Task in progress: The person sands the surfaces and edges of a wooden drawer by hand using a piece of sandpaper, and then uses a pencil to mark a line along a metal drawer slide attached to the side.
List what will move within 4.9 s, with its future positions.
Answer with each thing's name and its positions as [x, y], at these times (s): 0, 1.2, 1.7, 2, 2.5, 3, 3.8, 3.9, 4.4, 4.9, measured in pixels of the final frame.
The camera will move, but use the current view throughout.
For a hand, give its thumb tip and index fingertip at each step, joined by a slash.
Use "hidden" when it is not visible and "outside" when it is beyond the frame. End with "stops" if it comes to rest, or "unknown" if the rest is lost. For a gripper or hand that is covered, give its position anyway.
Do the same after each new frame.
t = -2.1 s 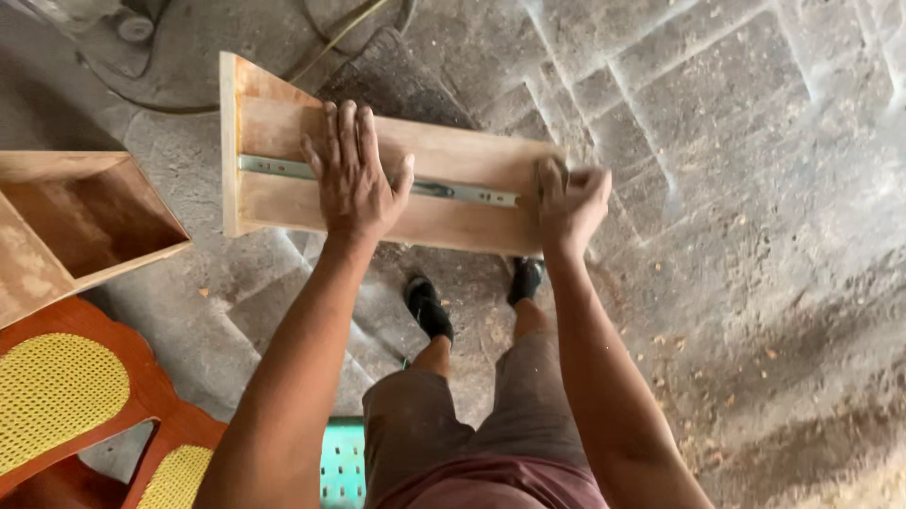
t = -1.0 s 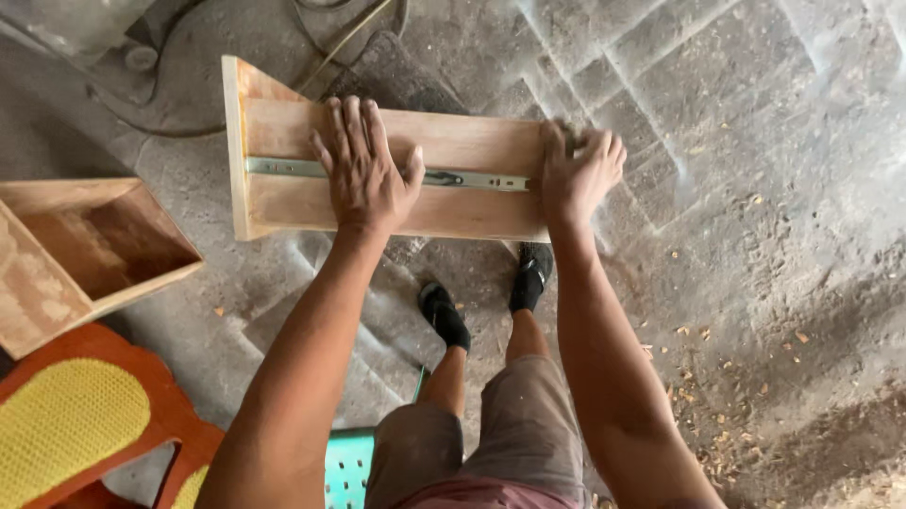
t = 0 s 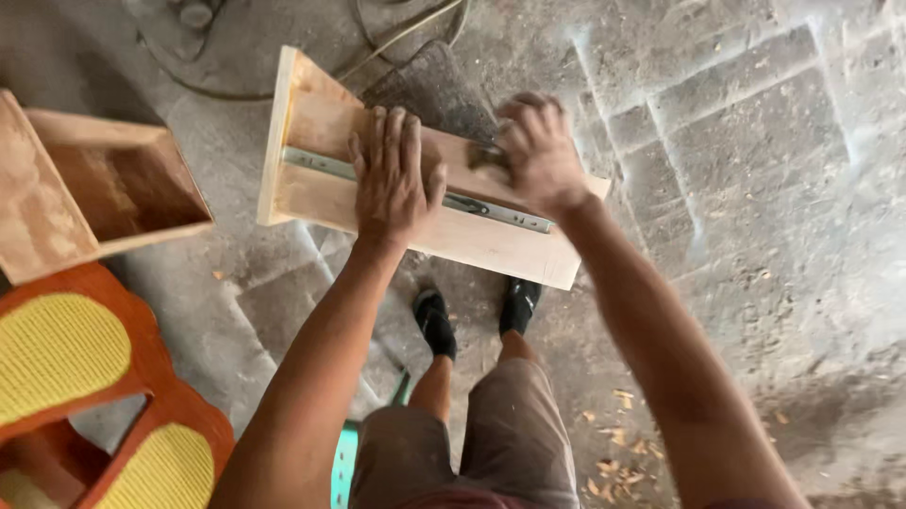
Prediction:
wooden drawer with metal slide: [425, 184] [387, 192] [389, 197] [390, 208] [388, 215] [385, 213] [387, 213] [376, 210] [361, 217] [369, 218]
folded piece of sandpaper: [490, 153] [547, 165] [547, 150] [534, 183] [568, 194] [547, 189] [529, 184] [562, 188] [547, 183] [528, 189]
left hand: [438, 158]/[405, 109] [432, 163]/[393, 116] [414, 160]/[382, 124] [429, 170]/[374, 157] [434, 168]/[373, 157] [432, 167]/[374, 155] [436, 166]/[374, 155] [434, 166]/[374, 155] [424, 171]/[363, 161] [423, 173]/[362, 164]
right hand: [483, 154]/[505, 125] [547, 178]/[562, 155] [565, 158]/[570, 144] [542, 197]/[528, 187] [551, 211]/[535, 199] [549, 205]/[531, 191] [531, 202]/[519, 188] [551, 205]/[537, 192] [546, 202]/[529, 190] [541, 215]/[522, 204]

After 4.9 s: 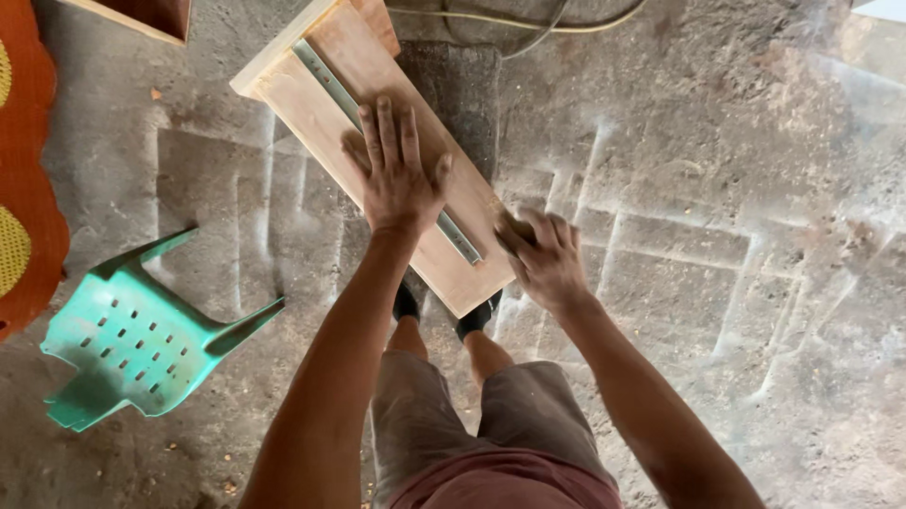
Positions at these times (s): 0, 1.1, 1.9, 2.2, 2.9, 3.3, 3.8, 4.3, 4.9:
wooden drawer with metal slide: [379, 153] [405, 150] [438, 230] [438, 230] [438, 230] [438, 230] [438, 230] [390, 222] [356, 204]
folded piece of sandpaper: [517, 230] [562, 284] [679, 410] [688, 401] [338, 452] [217, 329] [274, 216] [213, 32] outside
left hand: [447, 154]/[401, 107] [417, 147]/[392, 115] [365, 440]/[347, 414] [356, 460]/[338, 434] [304, 493]/[296, 402] [230, 360]/[247, 305] [268, 186]/[288, 214] [217, 71]/[247, 27] outside
right hand: [512, 258]/[505, 238] [553, 301]/[545, 286] [677, 415]/[672, 405] [680, 403]/[672, 394] [348, 473]/[348, 447] [252, 330]/[273, 298] [322, 200]/[341, 194] [337, 140]/[411, 126] [269, 108]/[349, 89]

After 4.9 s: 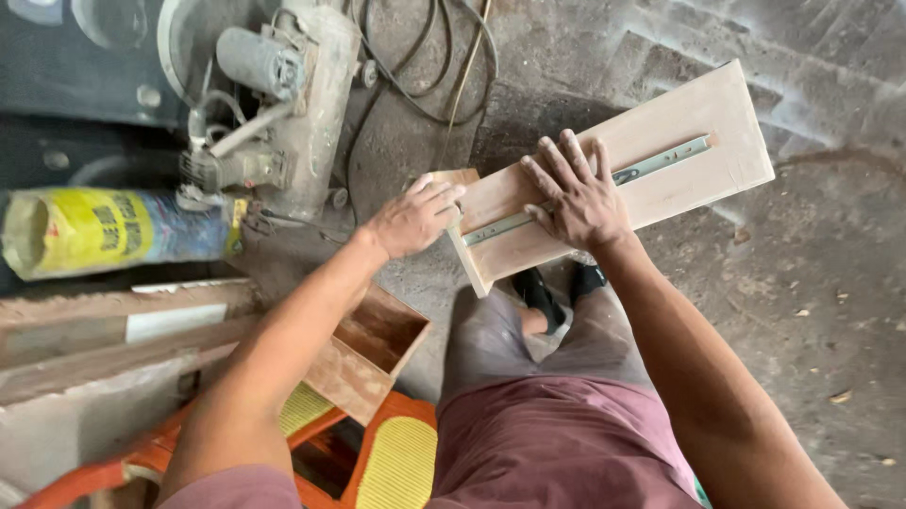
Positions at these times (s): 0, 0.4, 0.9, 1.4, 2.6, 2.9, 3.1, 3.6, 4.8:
wooden drawer with metal slide: [602, 177] [612, 215] [580, 223] [574, 228] [572, 232] [576, 228] [570, 226] [585, 229] [576, 231]
folded piece of sandpaper: [453, 209] [464, 227] [470, 239] [475, 250] [494, 236] [483, 232] [520, 192] [477, 221] hidden
left hand: [448, 217]/[455, 211] [455, 223]/[471, 227] [477, 257]/[475, 256] [474, 254]/[478, 256] [494, 233]/[489, 233] [485, 228]/[488, 227] [510, 197]/[511, 194] [493, 212]/[493, 207] [525, 210]/[524, 208]
right hand: [529, 208]/[529, 156] [528, 228]/[539, 179] [520, 201]/[559, 176] [520, 202]/[556, 178] [560, 202]/[602, 199] [561, 200]/[604, 198] [562, 199]/[606, 197] [568, 199]/[614, 198] [570, 203]/[608, 200]

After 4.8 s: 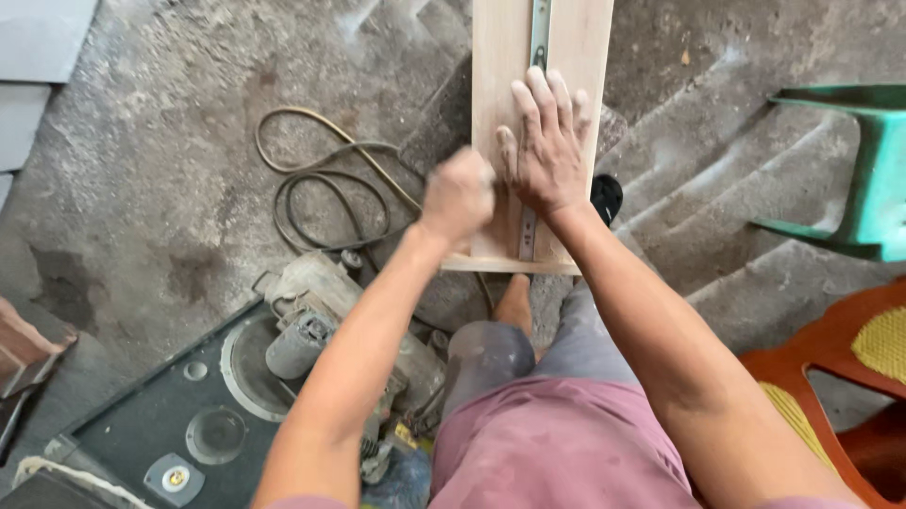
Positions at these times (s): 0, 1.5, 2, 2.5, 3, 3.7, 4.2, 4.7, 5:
wooden drawer with metal slide: [535, 127] [519, 169] [505, 221] [426, 296] [426, 296] [426, 296] [486, 236] [505, 232] [496, 227]
folded piece of sandpaper: hidden [450, 144] [439, 295] [439, 338] [501, 381] [493, 261] [483, 69] [491, 82] [484, 201]
left hand: [488, 188]/[486, 188] [469, 142]/[452, 148] [457, 278]/[440, 288] [424, 332]/[431, 320] [477, 371]/[492, 362] [439, 287]/[429, 272] [442, 288]/[422, 294] [456, 280]/[438, 291] [453, 278]/[438, 291]
right hand: [503, 129]/[520, 79] [496, 200]/[518, 161] [488, 226]/[508, 186] [460, 319]/[442, 301] [527, 401]/[513, 354] [503, 262]/[487, 250] [472, 127]/[452, 108] [507, 188]/[475, 173] [509, 203]/[473, 188]

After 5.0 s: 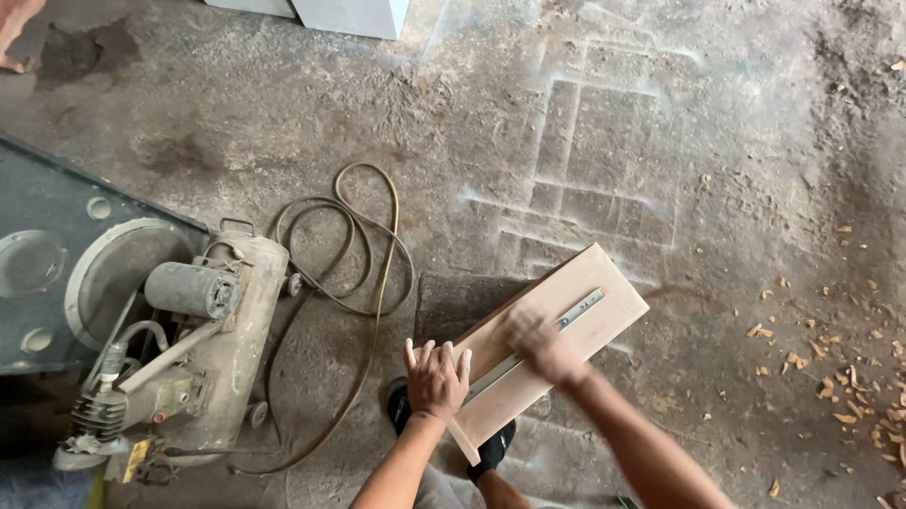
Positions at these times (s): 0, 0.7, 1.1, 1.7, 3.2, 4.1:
wooden drawer with metal slide: [531, 346] [537, 337] [542, 333] stops
folded piece of sandpaper: [518, 322] [521, 309] [534, 317] [601, 255] [646, 304] [611, 403]
left hand: [469, 351]/[451, 351] [475, 357]/[456, 353] [479, 354]/[458, 351] [483, 355]/[460, 351] [485, 359]/[463, 354] [489, 408]/[477, 380]
right hand: [532, 337]/[519, 309] [556, 313]/[543, 286] [561, 318]/[550, 301] [587, 284]/[592, 264] [642, 312]/[647, 295] [625, 379]/[614, 378]

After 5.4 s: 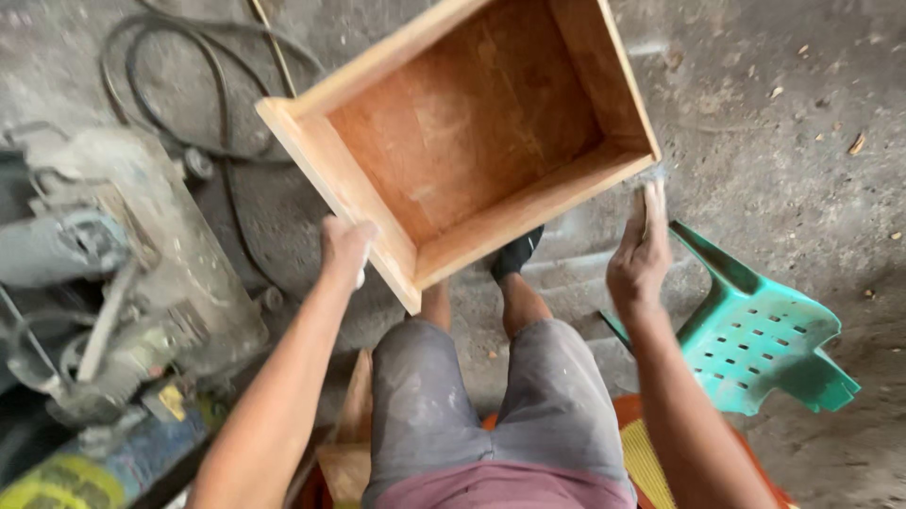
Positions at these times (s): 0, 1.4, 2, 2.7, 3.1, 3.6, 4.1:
wooden drawer with metal slide: [460, 134] [508, 289] [508, 289] [508, 289] [537, 214] [521, 177] [554, 195]
folded piece of sandpaper: [650, 184] [710, 306] [577, 342] [623, 336] [610, 247] [590, 201] [644, 186]
small green plastic chair: [750, 344] [685, 333] [603, 336] stops
left hand: [372, 225]/[366, 230] [681, 352]/[647, 339] [614, 339]/[585, 339] [600, 352]/[580, 336] [351, 344]/[292, 356] [391, 278]/[312, 289] [415, 270]/[335, 257]
right hand: [630, 213]/[642, 185] [736, 336]/[714, 325] [595, 356]/[556, 343] [642, 352]/[625, 349] [606, 261]/[599, 249] [600, 220]/[578, 207] [626, 221]/[613, 209]

